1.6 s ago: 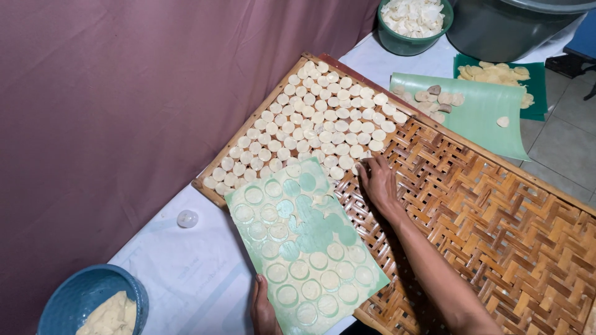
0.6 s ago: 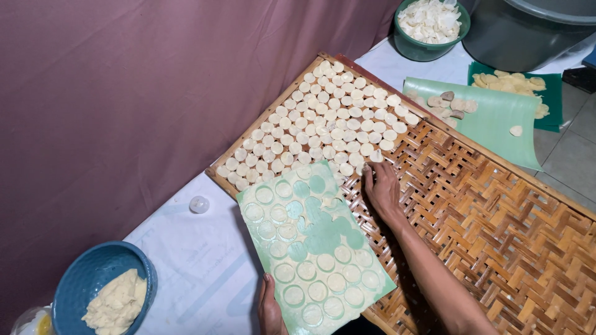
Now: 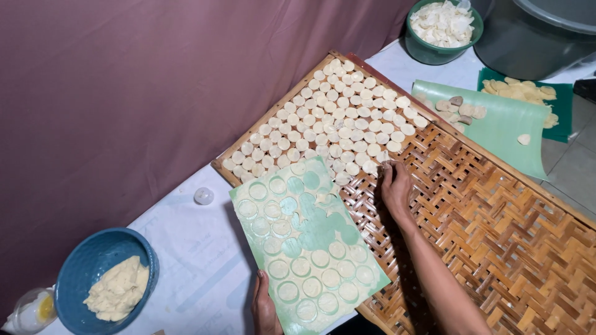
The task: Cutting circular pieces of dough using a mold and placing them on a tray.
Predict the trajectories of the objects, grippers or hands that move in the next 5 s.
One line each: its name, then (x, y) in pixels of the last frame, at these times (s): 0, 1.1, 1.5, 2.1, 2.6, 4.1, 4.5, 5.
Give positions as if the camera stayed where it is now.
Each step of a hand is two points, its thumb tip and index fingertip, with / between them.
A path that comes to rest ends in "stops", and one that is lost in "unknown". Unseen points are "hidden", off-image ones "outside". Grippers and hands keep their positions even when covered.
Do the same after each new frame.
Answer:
green plastic sheet with cut dough: (306, 246) (286, 255) (297, 255) (304, 255) (306, 255) (306, 258) (310, 258) (311, 261)
round dough piece: (337, 249) (306, 247) (318, 204) (325, 204) (340, 189) (353, 176) stops
round dough piece: hidden hidden hidden hidden hidden (289, 261) (292, 256) (293, 229)
left hand: (260, 274)/(273, 262) (247, 285)/(263, 270) (252, 288)/(267, 272) (256, 284)/(270, 268) (258, 284)/(273, 268) (262, 286)/(274, 272) stops
right hand: (388, 166)/(385, 167) (309, 248)/(307, 247) (318, 204)/(319, 199) (329, 203)/(328, 200) (339, 193)/(339, 189) (285, 248)/(282, 243) (292, 249)/(285, 242) (304, 219)/(297, 224)

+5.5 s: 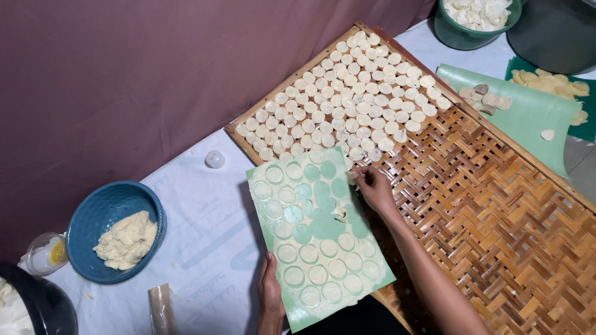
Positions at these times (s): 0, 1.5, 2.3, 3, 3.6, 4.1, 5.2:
green plastic sheet with cut dough: (319, 234) (317, 238) (323, 242) (296, 239) (286, 239) (294, 242) (283, 242)
round dough piece: (354, 174) hidden hidden hidden hidden hidden (360, 163)
round dough piece: hidden (317, 159) (323, 163) (353, 164) (351, 175) stops
left hand: (269, 256)/(282, 245) (267, 262)/(281, 248) (271, 261)/(282, 249) (247, 267)/(260, 253) (237, 272)/(252, 259) (246, 271)/(259, 256) (240, 271)/(255, 258)
right hand: (356, 179)/(356, 174) (319, 167)/(319, 161) (328, 171)/(326, 164) (355, 166)/(355, 164) (355, 173)/(357, 175) (357, 174)/(359, 167) (322, 243)/(316, 233)

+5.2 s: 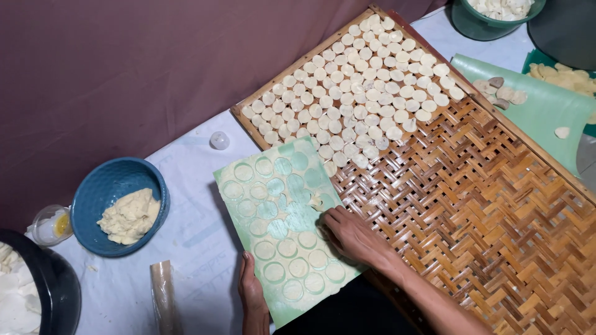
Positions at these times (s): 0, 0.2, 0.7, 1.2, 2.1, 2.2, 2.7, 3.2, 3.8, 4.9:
green plastic sheet with cut dough: (289, 228) (284, 227) (282, 226) (286, 228) (273, 225) (269, 227) (259, 228) (264, 229) (272, 224) (246, 243)
round dough piece: (320, 226) (319, 227) (345, 180) (350, 173) stops
round dough piece: hidden hidden hidden hidden (310, 222) (323, 206) (338, 183) (336, 182) stops
round dough piece: hidden hidden hidden hidden hidden hidden hidden hidden (269, 248) (321, 194)
left hand: (245, 255)/(260, 243) (243, 255)/(259, 242) (235, 257)/(250, 244) (239, 257)/(254, 243) (233, 259)/(248, 245) (228, 261)/(244, 247) (218, 269)/(229, 251) (220, 269)/(235, 253) (231, 264)/(244, 247) (204, 287)/(217, 268)
right hand: (328, 231)/(323, 221) (328, 235)/(319, 225) (349, 177)/(350, 177) (353, 171)/(355, 162) (318, 224)/(316, 216) (332, 208)/(329, 202) (343, 183)/(345, 179) (340, 181)/(342, 176) (278, 250)/(273, 240) (329, 190)/(330, 188)

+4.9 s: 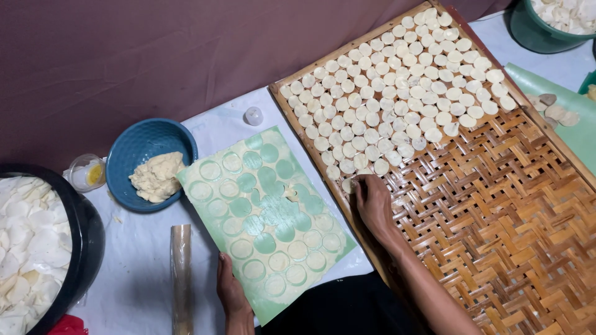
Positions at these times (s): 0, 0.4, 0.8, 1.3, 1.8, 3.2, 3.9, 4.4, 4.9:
green plastic sheet with cut dough: (266, 221) (276, 218) (279, 217) (291, 211) (297, 214) (268, 222) (268, 220) (272, 221) (287, 215)
round dough piece: (241, 248) (241, 248) (241, 248) (261, 240) (264, 239) (328, 191) stops
left hand: (222, 256)/(235, 241) (231, 253)/(246, 239) (233, 249)/(248, 234) (245, 245)/(262, 233) (253, 245)/(266, 234) (220, 259)/(235, 244) (219, 258)/(235, 242) (223, 256)/(237, 240) (237, 249)/(252, 231)
right hand: (356, 184)/(357, 182) (357, 180)/(360, 174) (358, 181)/(360, 170) (275, 244)/(267, 232) (270, 247)/(269, 237) (340, 187)/(343, 184) (343, 186)/(348, 176) (347, 182)/(350, 174) (279, 238)/(272, 223)

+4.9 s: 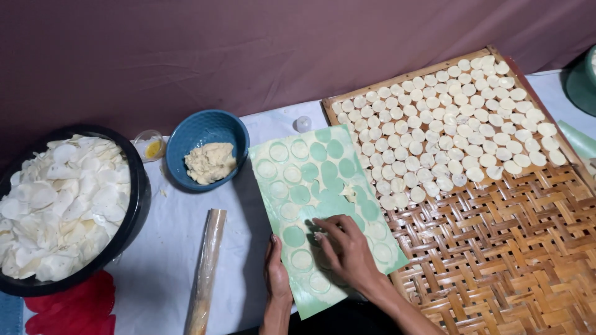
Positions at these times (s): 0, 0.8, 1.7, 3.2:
green plastic sheet with cut dough: (325, 218) (358, 225) hidden (474, 200)
round dough piece: hidden (334, 207) (591, 178) hidden
left hand: (274, 239)/(288, 226) (303, 232)/(313, 230) unknown
right hand: (320, 236)/(315, 221) (332, 214)/(334, 204) (591, 182)/(594, 180) (592, 175)/(594, 167)

